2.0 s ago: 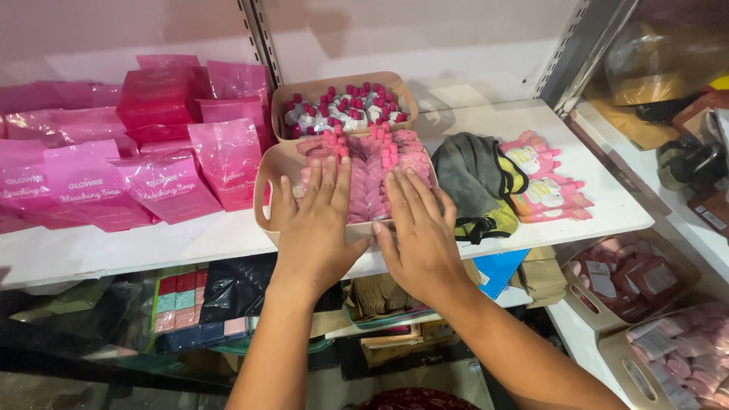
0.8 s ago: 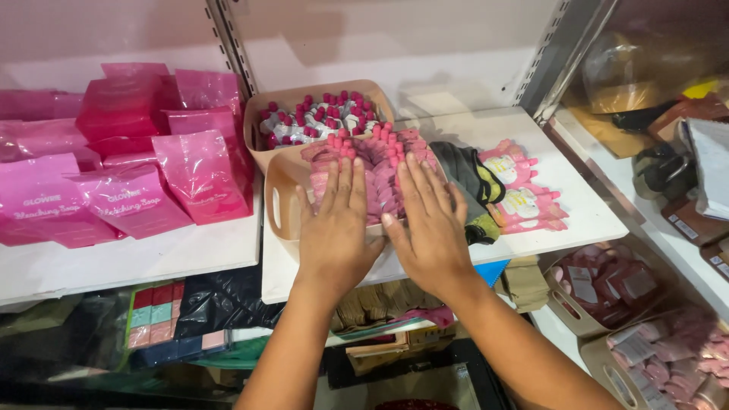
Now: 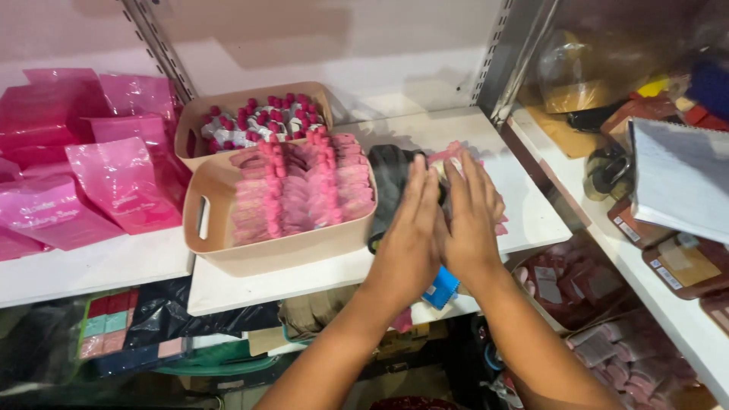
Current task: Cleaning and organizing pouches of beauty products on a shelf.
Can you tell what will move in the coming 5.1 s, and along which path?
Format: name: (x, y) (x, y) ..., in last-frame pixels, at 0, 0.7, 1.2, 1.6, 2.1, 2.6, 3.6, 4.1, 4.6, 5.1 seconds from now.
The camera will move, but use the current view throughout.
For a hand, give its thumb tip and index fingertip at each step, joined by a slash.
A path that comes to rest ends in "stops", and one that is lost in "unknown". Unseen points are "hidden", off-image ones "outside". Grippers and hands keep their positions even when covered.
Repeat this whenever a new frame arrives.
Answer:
grey and yellow cleaning cloth: (390, 182) (390, 182) (390, 182) (390, 182) (390, 182) (377, 153) (355, 195) (402, 176) (446, 160) (486, 144)
pink twin spout pouch: (450, 171) (455, 188) (465, 184) (489, 182) (415, 224) (347, 218) (357, 196) (361, 186) (384, 205) (445, 166)
left hand: (435, 217)/(429, 169) (445, 210)/(434, 174) (451, 202)/(436, 172) (442, 196)/(443, 173) (381, 236)/(401, 231) (317, 215)/(348, 210) (338, 199)/(361, 181) (358, 200)/(385, 185) (364, 211)/(394, 197) (410, 206)/(432, 160)
right hand: (433, 208)/(450, 162) (471, 210)/(484, 172) (486, 176)/(485, 160) (540, 158)/(574, 100) (451, 190)/(465, 131) (372, 212)/(392, 150) (380, 240)/(390, 182) (394, 217)/(429, 165) (436, 185)/(467, 150) (445, 195)/(476, 150)

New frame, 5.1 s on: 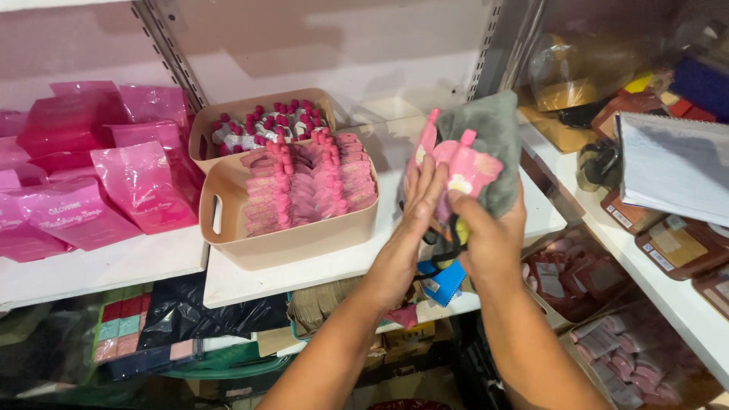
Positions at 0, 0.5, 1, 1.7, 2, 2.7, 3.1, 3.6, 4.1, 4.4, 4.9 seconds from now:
grey and yellow cleaning cloth: (490, 148) (473, 138) (459, 179) (402, 195) (454, 140) (441, 200) stops
pink twin spout pouch: (453, 169) (454, 218) (397, 194) (354, 183) (392, 204) (380, 193) (431, 188) (366, 195) (344, 194) (342, 191) (338, 201)
left hand: (425, 203)/(442, 164) (418, 200)/(439, 191) (382, 180)/(415, 170) (376, 191)/(404, 186) (347, 188)/(383, 161) (335, 186)/(380, 167) (383, 203)/(410, 148) (341, 217)/(338, 200) (312, 216)/(312, 192) (310, 212)/(307, 191) (298, 211)/(299, 188)
right hand: (454, 194)/(481, 155) (506, 212)/(490, 178) (436, 223)/(476, 177) (389, 239)/(417, 195) (440, 171)/(469, 138) (495, 193)/(496, 156) (420, 213)/(422, 184) (411, 188)/(396, 171) (382, 186)/(373, 171) (376, 179)/(367, 165) (368, 206)/(366, 162)

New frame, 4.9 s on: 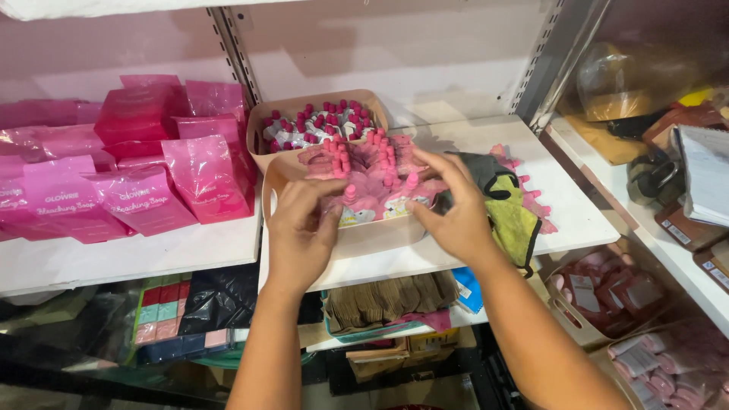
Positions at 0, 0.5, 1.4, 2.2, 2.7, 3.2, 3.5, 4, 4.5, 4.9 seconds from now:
grey and yellow cleaning cloth: (501, 205) (501, 205) (501, 205) (528, 157) (535, 164) (523, 165) (562, 143) (508, 167) (489, 177) (522, 180)
pink twin spout pouch: (378, 199) (366, 209) (371, 208) hidden hidden hidden hidden hidden hidden hidden
pink twin spout pouch: (526, 188) (526, 188) (526, 188) (526, 188) (526, 188) (526, 188) (536, 195) (509, 183) (473, 168) (510, 195)
left hand: (339, 207)/(343, 185) (350, 233)/(344, 203) (389, 233)/(354, 199) (468, 227)/(464, 179) (497, 220)/(483, 184) (477, 210)/(444, 176) (469, 208)/(445, 184) (452, 171)/(458, 155) (452, 186)/(457, 167) (474, 207)/(479, 186)
right hand: (407, 206)/(407, 162) (399, 227)/(396, 198) (418, 230)/(431, 184) (507, 189)/(532, 150) (506, 198)/(533, 156) (515, 191)/(517, 160) (540, 168)/(558, 142) (484, 199)/(518, 162) (469, 207)/(496, 178) (513, 185)/(526, 169)

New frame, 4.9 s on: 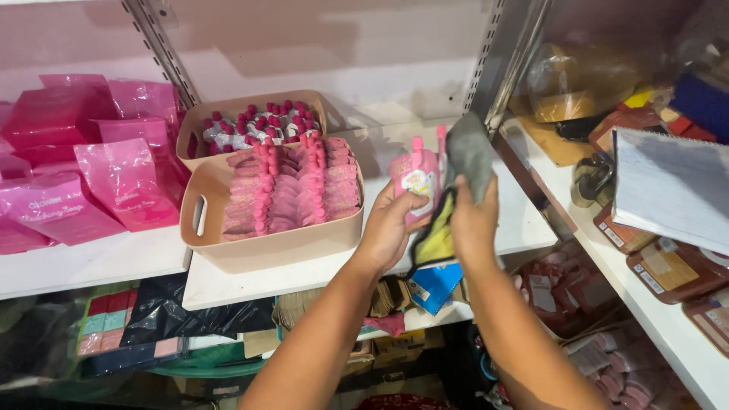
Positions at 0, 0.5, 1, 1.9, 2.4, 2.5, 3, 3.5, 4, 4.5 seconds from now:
grey and yellow cleaning cloth: (465, 171) (482, 176) (484, 164) (457, 149) (406, 165) (430, 137) (442, 199) (446, 183) stops
pink twin spout pouch: (419, 182) (456, 176) (472, 214) (415, 198) (389, 206) (398, 195) (373, 178) (404, 159) (349, 176) (334, 182)
left hand: (421, 199)/(426, 178) (422, 187)/(445, 191) (432, 192)/(443, 171) (399, 172)/(425, 156) (385, 180)/(411, 169) (381, 172)/(414, 165) (353, 164)/(381, 137) (358, 158)/(393, 112) (322, 187)/(318, 165) (309, 195)/(300, 172)
right hand: (460, 177)/(475, 161) (445, 189)/(465, 153) (516, 217)/(496, 187) (446, 173)/(466, 144) (405, 203)/(423, 166) (427, 174)/(446, 140) (428, 199)/(446, 143) (384, 198)/(385, 147) (393, 173)/(384, 156) (374, 172)/(372, 166)

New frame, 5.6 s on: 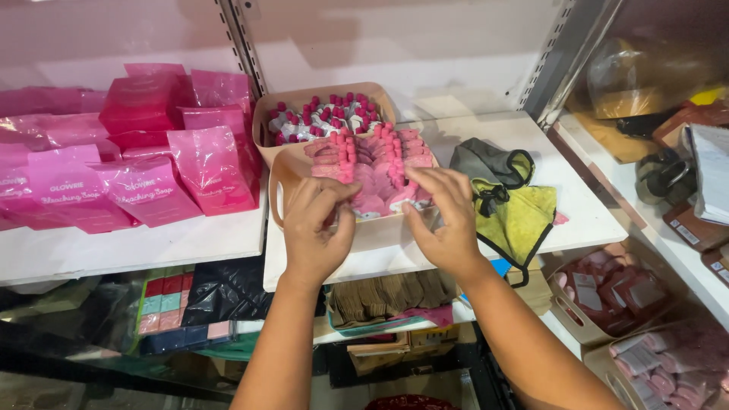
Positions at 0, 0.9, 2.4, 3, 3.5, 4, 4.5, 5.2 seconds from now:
grey and yellow cleaning cloth: (505, 199) (505, 199) (489, 183) (588, 157) (519, 168) (506, 167) (521, 225) (605, 168)
pink twin spout pouch: (560, 218) (560, 218) hidden (516, 223) (499, 194) (479, 159) (522, 163) (488, 174)
left hand: (345, 206)/(355, 189) (364, 223)/(351, 191) (474, 230)/(466, 183) (518, 261)/(497, 204) (467, 182)/(475, 175) (466, 170)/(479, 160) (519, 196)/(513, 150) (467, 167)/(488, 167)
right hand: (405, 205)/(408, 171) (398, 234)/(416, 185) (489, 190)/(498, 157) (581, 162)/(604, 143) (513, 196)/(548, 162) (484, 201)/(506, 174) (538, 176)/(527, 168) (600, 165)/(614, 148)

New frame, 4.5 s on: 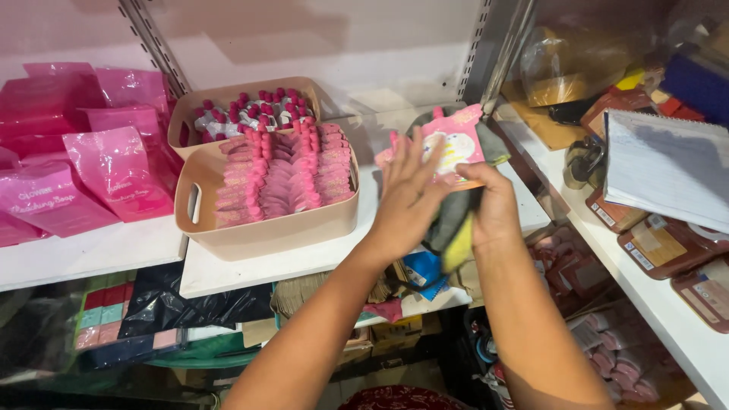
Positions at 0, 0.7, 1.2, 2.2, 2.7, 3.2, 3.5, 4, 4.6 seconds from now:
grey and yellow cleaning cloth: (456, 211) (528, 150) (459, 129) (454, 202) (461, 161) stops
pink twin spout pouch: (442, 148) (406, 160) (414, 164) (379, 164) (333, 166) (324, 180) (325, 179) (329, 174) (336, 183)
left hand: (450, 182)/(443, 137) (399, 155)/(424, 155) (404, 152)/(435, 155) (334, 159)/(366, 157) (290, 169)/(322, 183) (287, 195)/(300, 186) (288, 199)/(290, 170) (288, 189)/(288, 165) (298, 191)/(299, 154)
right hand: (472, 162)/(462, 154) (524, 148)/(538, 131) (444, 146)/(472, 128) (454, 142)/(456, 137) (385, 165)/(383, 141) (379, 169)/(376, 157) (385, 168)/(383, 161) (387, 168)/(388, 161) (388, 186)/(389, 170)

